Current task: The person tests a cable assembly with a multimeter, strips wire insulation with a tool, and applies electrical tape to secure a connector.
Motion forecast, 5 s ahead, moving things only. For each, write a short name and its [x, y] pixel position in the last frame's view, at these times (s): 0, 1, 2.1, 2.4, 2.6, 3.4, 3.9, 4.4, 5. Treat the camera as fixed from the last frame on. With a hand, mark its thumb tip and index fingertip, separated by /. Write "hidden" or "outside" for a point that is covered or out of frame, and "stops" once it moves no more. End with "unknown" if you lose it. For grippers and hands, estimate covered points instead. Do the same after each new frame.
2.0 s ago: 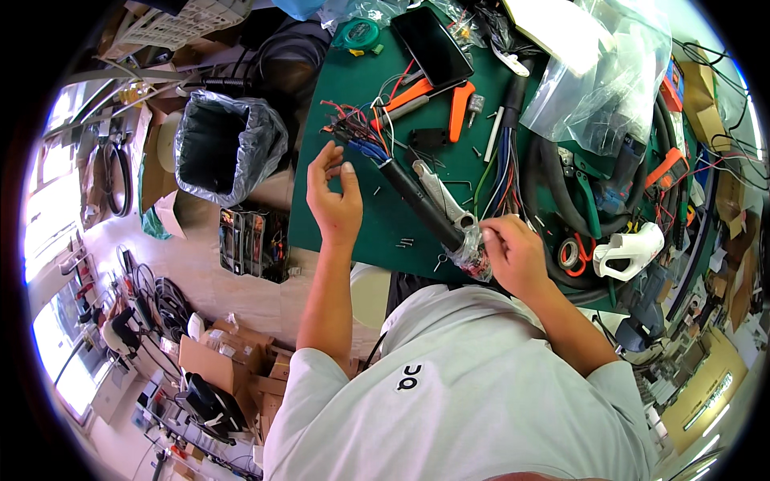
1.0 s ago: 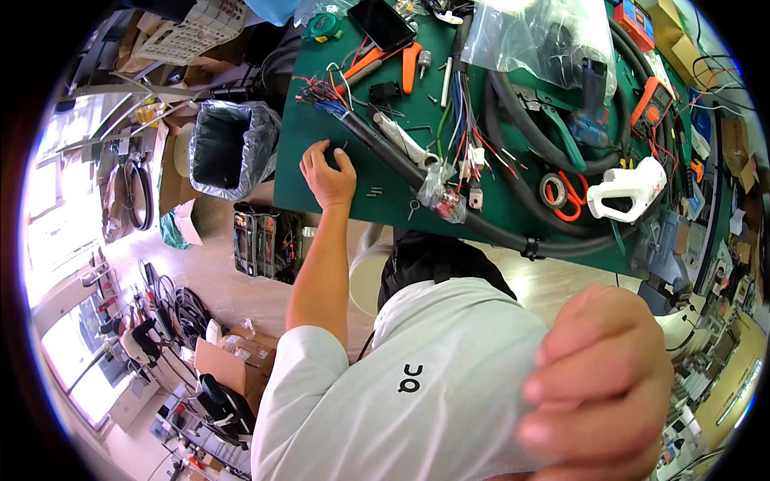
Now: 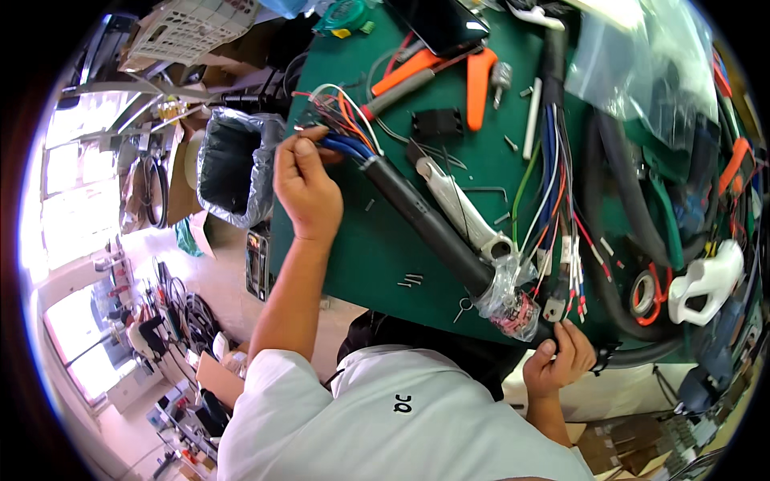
thick black cable assembly: [457, 254] [473, 239] [454, 259] [455, 273] [458, 268] [450, 258] [439, 266] [441, 271] [447, 263]
open white notebook: [608, 10] [608, 10] [608, 10] [608, 10] [608, 10] [608, 10] [608, 10] outside outside
left hand: [303, 138]/[318, 133] [314, 113]/[315, 103] [302, 146]/[308, 134] [300, 178]/[306, 165] [307, 186]/[315, 168] [253, 186]/[235, 162] outside outside outside
right hand: [549, 339]/[562, 323] [573, 320]/[577, 310] [571, 330]/[576, 317] [570, 330]/[574, 319] [568, 332]/[572, 322] [558, 329]/[562, 326] [552, 335]/[560, 322] [542, 341]/[554, 323] [553, 336]/[562, 320]

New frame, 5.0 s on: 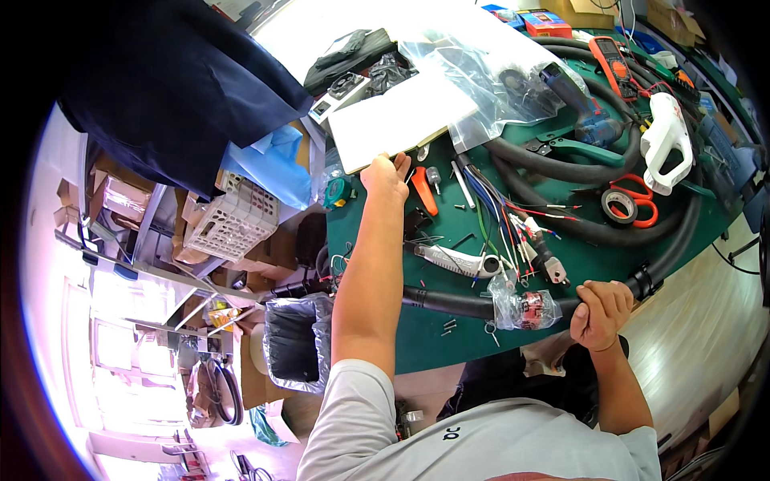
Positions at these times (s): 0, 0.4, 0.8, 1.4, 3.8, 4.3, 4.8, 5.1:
left hand: [383, 153]/[385, 152] [373, 157]/[380, 160] [364, 322]/[371, 325] [367, 338]/[379, 348] stops

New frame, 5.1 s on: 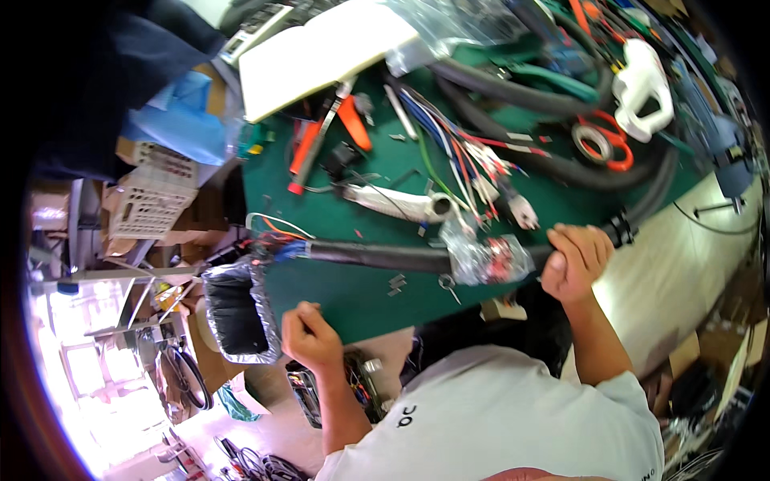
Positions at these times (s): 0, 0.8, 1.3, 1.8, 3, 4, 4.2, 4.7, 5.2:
left hand: [301, 302]/[313, 311] [301, 294]/[310, 303] [346, 253]/[350, 255] [449, 173]/[433, 165] [452, 172]/[435, 169] [466, 166]/[455, 183] [465, 161]/[461, 174] [468, 155]/[465, 169] [474, 156]/[468, 175]
right hand: [561, 251]/[557, 232] [557, 242]/[556, 233] [556, 241]/[557, 234] [551, 242]/[555, 233] [554, 247]/[555, 233] [552, 250]/[555, 235] [554, 245]/[556, 235] [491, 233]/[513, 220] [484, 226]/[500, 214]

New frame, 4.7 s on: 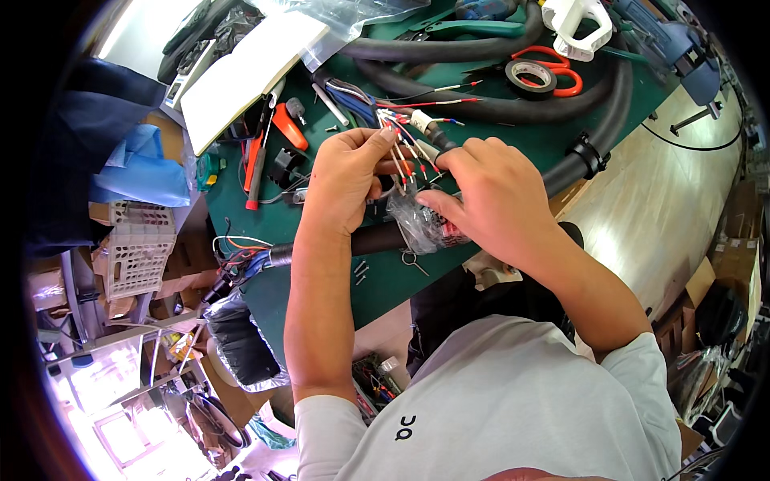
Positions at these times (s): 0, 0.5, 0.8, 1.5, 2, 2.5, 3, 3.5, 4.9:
left hand: [391, 126]/[396, 141] [396, 126]/[400, 147] [395, 130]/[395, 146] [397, 132]/[393, 147] [402, 133]/[395, 150] [404, 137]/[403, 157] [391, 144]/[395, 159] [401, 135]/[404, 159] [403, 137]/[412, 160]
right hand: [438, 196]/[455, 176] [426, 191]/[438, 174] [430, 188]/[440, 181] [436, 187]/[450, 188] [439, 183]/[444, 179] [435, 184]/[437, 178] [439, 184]/[450, 176] [439, 174]/[453, 175] [428, 183]/[450, 188]

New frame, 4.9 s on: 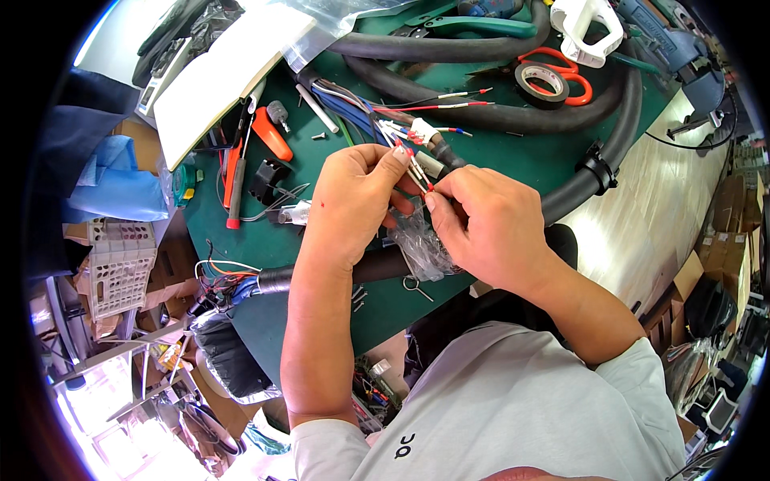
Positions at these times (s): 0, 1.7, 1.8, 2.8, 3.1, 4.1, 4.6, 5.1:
bundle of thin red-tipped wires: [410, 161] [407, 159] [408, 159] [386, 160] [389, 158] [398, 155] [396, 158] [390, 152]
left hand: [404, 148]/[413, 174] [404, 144]/[413, 163] [403, 145]/[413, 164] [382, 147]/[386, 163] [381, 144]/[385, 160] [377, 138]/[388, 151] [374, 136]/[392, 151] [371, 129]/[386, 144]
right hand: [432, 201]/[457, 206] [441, 194]/[461, 202] [440, 194]/[461, 202] [416, 191]/[430, 192] [412, 190]/[428, 192] [435, 164]/[441, 169] [442, 160]/[453, 174] [445, 162]/[452, 168]

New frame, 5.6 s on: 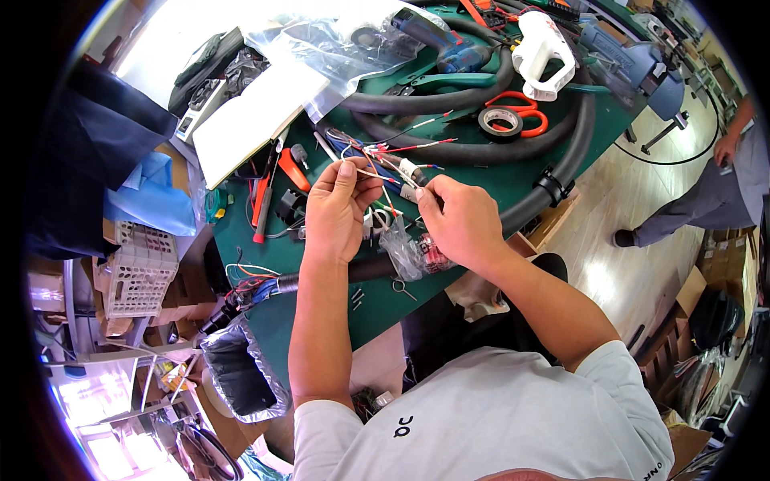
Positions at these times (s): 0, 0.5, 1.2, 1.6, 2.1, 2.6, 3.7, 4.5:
bundle of thin red-tipped wires: [378, 177] [379, 172] [379, 175] [379, 175] [381, 174] [380, 174] [398, 179] [386, 173]
right hand: [420, 189]/[434, 203] [423, 190]/[431, 197] [425, 184]/[434, 194] [429, 178]/[431, 191] [428, 180]/[433, 188] [428, 180]/[433, 187] [423, 174]/[425, 184] [401, 194]/[415, 202]

